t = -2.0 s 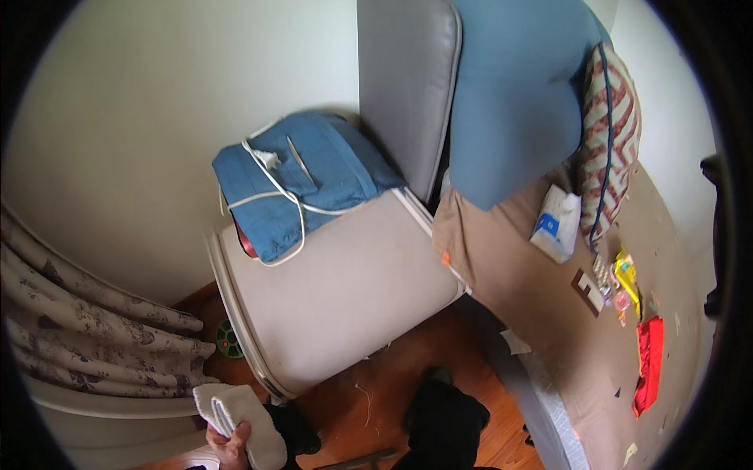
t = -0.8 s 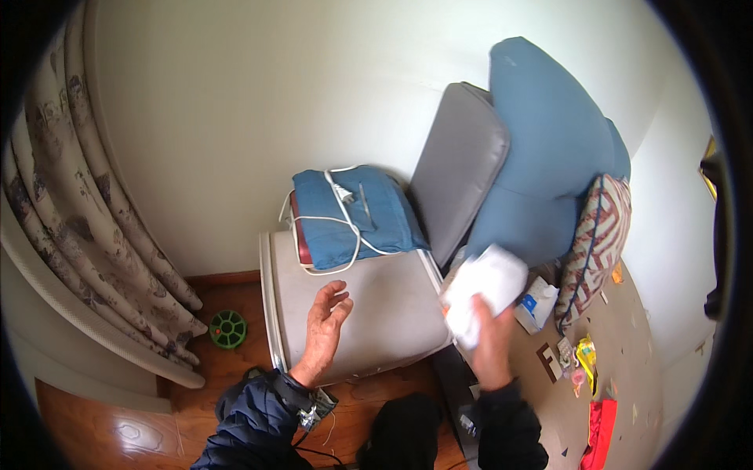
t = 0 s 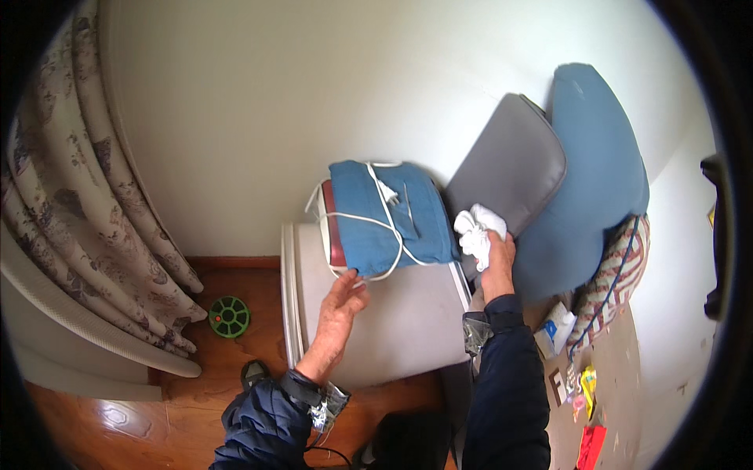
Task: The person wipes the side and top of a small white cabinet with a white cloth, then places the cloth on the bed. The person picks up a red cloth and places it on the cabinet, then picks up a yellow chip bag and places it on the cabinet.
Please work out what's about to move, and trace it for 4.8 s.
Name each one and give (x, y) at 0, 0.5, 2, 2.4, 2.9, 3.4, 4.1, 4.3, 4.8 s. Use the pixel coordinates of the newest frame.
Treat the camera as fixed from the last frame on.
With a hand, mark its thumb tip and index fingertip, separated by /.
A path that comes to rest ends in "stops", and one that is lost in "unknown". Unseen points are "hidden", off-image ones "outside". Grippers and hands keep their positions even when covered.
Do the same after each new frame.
white cloth: (479, 234) (378, 360) (566, 444) (570, 451) stops
red cloth with yellow trim: (591, 448) (591, 448) (591, 448) (591, 448) (583, 451) (587, 447) (598, 432) (491, 444) (431, 445)
left hand: (365, 296)/(355, 272) (340, 280)/(349, 275) (283, 381)/(282, 375) (290, 390)/(292, 379) (288, 392)/(290, 382) (284, 391)/(285, 382) outside/(486, 447) (474, 458)/(478, 427) (414, 445)/(421, 421)
right hand: (485, 229)/(489, 224) (384, 362)/(380, 339) (558, 451)/(569, 447) (566, 458)/(571, 453) (572, 459)/(586, 451) (583, 459)/(591, 452) (592, 454)/(614, 429) outside/(502, 453) (491, 464)/(524, 447)

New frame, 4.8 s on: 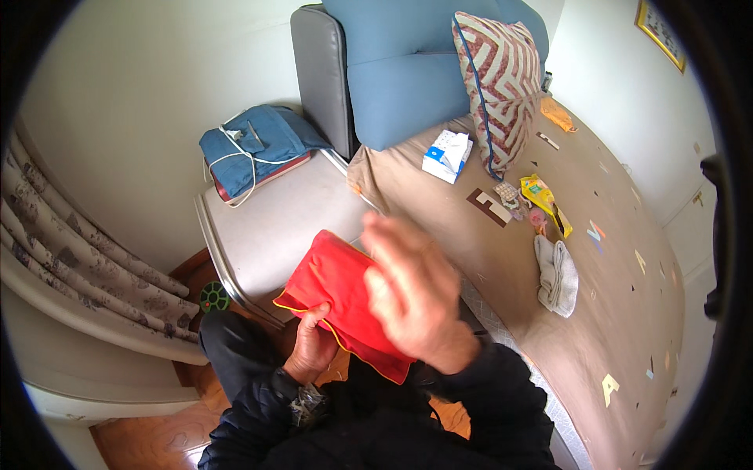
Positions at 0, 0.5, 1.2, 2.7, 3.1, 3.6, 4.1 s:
red cloth with yellow trim: (347, 303) (352, 308) (354, 301) (333, 293) (294, 237) (238, 99) (243, 115)
left hand: (325, 305)/(334, 285) (316, 300)/(332, 284) (327, 298)/(334, 287) (296, 284)/(308, 274) (273, 231)/(281, 223) (214, 104)/(219, 101) (214, 128)/(217, 126)
right hand: (367, 289)/(368, 251) (391, 322)/(392, 290) (361, 370)/(345, 359) (393, 291)/(390, 275) (408, 292)/(412, 270) (413, 294)/(412, 283) (414, 292)/(413, 280)

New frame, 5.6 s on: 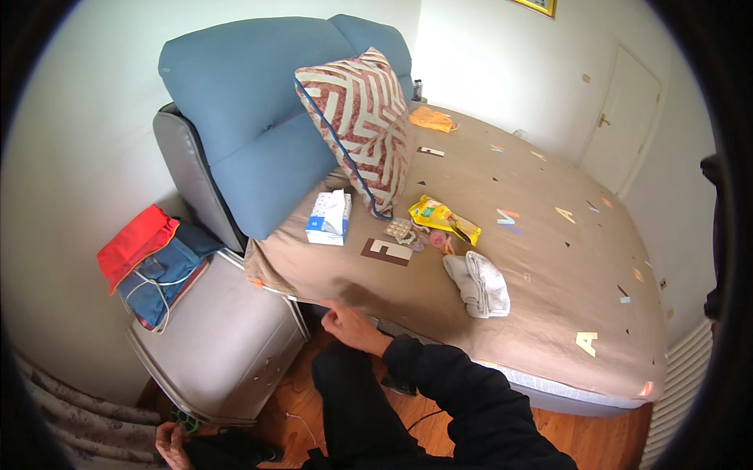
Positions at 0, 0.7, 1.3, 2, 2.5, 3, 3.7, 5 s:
yellow chip bag: (444, 219) (444, 219) (440, 217) (363, 259) (238, 340) (224, 340) (229, 349) (217, 430)
left hand: (177, 429)/(176, 428) (173, 435)/(175, 430) (176, 431)/(176, 428) (181, 429)/(180, 427) (182, 430)/(182, 428) (181, 435)/(181, 433) (184, 429)/(183, 426) (217, 454)/(214, 437)
right hand: (325, 321)/(322, 306) (465, 287)/(474, 270) (471, 241)/(473, 230) (420, 245)/(409, 235) (268, 306)/(246, 299) (245, 303)/(224, 290) (229, 321)/(230, 307) (257, 448)/(238, 417)

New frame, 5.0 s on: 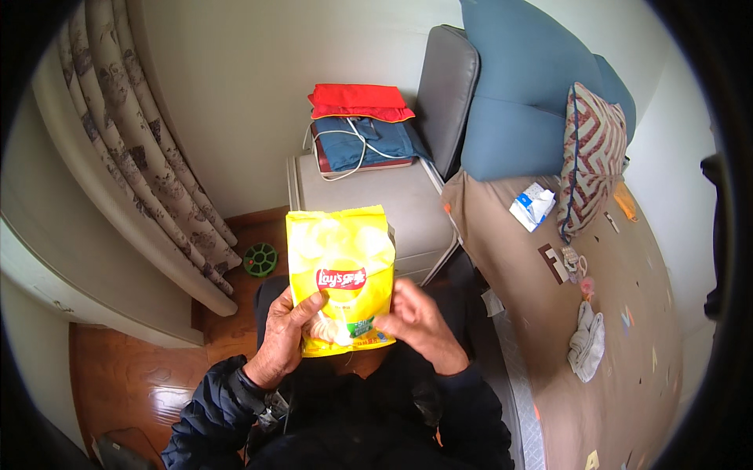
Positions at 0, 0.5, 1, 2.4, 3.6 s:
yellow chip bag: (341, 280) (339, 297) (349, 299) (349, 302) (354, 296)
left hand: (321, 297)/(329, 284) (318, 286)/(329, 277) (335, 312)/(332, 279) (338, 325)/(333, 288) (345, 332)/(334, 281)
right hand: (375, 318)/(374, 283) (374, 301)/(374, 284) (384, 286)/(385, 293) (383, 289)/(380, 295) (391, 298)/(381, 292)

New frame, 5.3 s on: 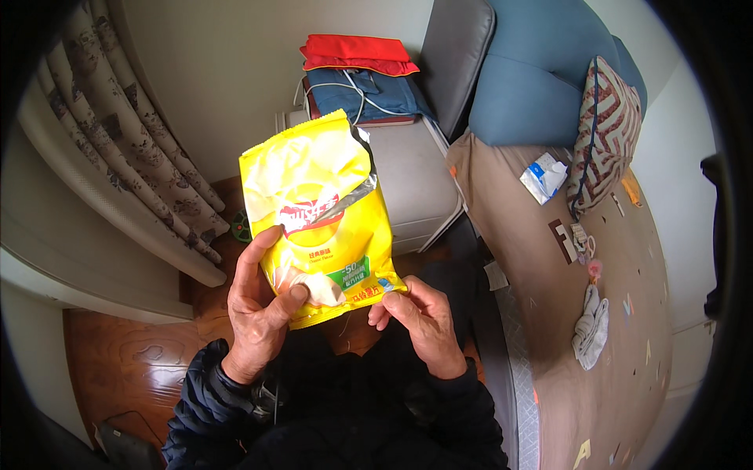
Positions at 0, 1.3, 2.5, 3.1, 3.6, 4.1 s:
yellow chip bag: (320, 220) (313, 232) (311, 233) (310, 232) (304, 227) (300, 227)
left hand: (305, 291)/(277, 229) (277, 258)/(273, 212) (276, 267)/(272, 215) (278, 270)/(271, 215) (275, 280)/(262, 219) (276, 288)/(258, 225)
right hand: (387, 299)/(378, 300) (387, 312)/(376, 325) (382, 322)/(383, 335) (378, 328)/(379, 337) (378, 327)/(375, 336) (379, 332)/(373, 339)

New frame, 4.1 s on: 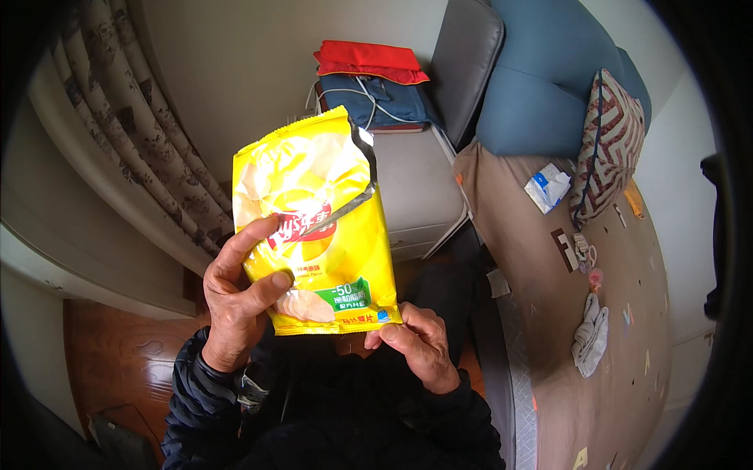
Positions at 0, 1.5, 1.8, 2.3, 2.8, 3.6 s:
yellow chip bag: (314, 224) (341, 246) (344, 246) (343, 229) (376, 184) (363, 172)
left hand: (289, 282)/(274, 221) (309, 309)/(311, 241) (312, 305)/(314, 231) (303, 255)/(312, 217) (349, 185)/(353, 167) (342, 169)/(349, 167)
right hand: (385, 329)/(379, 336) (393, 302)/(399, 307) (399, 291)/(397, 296) (418, 298)/(413, 290) (451, 305)/(453, 297) (443, 301)/(448, 294)

